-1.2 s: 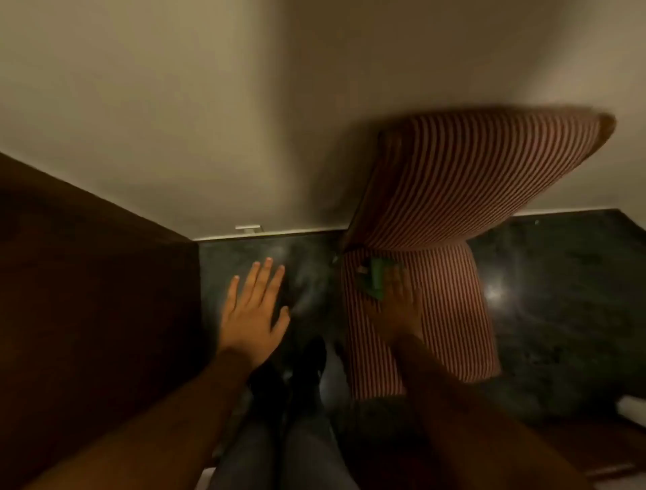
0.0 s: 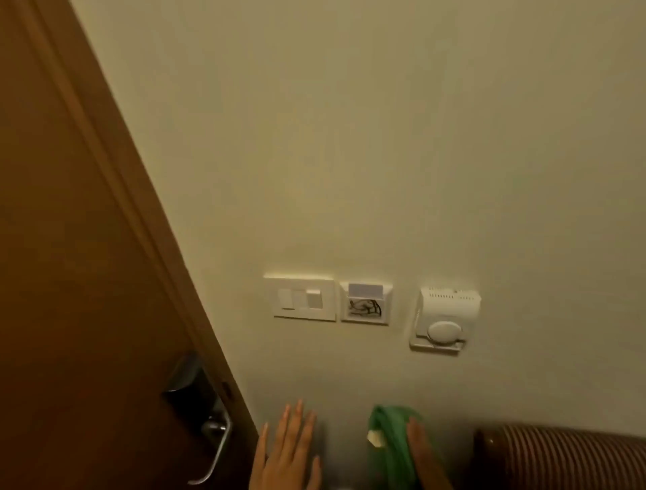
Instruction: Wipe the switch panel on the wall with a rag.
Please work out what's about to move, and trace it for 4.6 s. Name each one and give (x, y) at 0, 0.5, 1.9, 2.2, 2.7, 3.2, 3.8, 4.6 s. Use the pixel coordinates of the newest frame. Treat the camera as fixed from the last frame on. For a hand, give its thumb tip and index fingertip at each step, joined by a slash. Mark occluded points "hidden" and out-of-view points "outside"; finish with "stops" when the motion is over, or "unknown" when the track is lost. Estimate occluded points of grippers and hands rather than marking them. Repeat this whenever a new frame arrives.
green rag: (398, 445) (365, 343) (349, 343) (339, 342) (332, 337) (333, 333) (365, 330) (332, 326)
left hand: (315, 449)/(314, 407) (314, 245)/(303, 196) (322, 236)/(315, 197) stops
right hand: (418, 398)/(414, 361) (379, 376)/(361, 326) (343, 350)/(352, 321) (331, 348)/(337, 317) (326, 342)/(327, 316) (327, 338)/(326, 312) (350, 334)/(366, 305) (322, 333)/(325, 302)

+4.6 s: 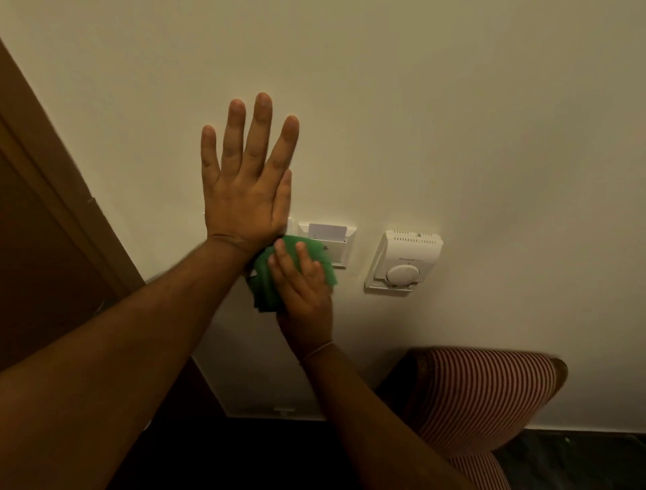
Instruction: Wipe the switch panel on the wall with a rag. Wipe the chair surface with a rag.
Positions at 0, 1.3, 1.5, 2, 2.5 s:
green rag: (289, 272) (287, 281) (310, 284) (373, 371) (426, 489)
left hand: (282, 168)/(278, 114) (285, 170)/(280, 115) (283, 169)/(279, 115) (290, 235)/(278, 186) outside/(360, 451)
right hand: (277, 279)/(282, 246) (279, 287)/(271, 261) (298, 294)/(305, 263) (371, 384)/(367, 349) outside/(424, 467)

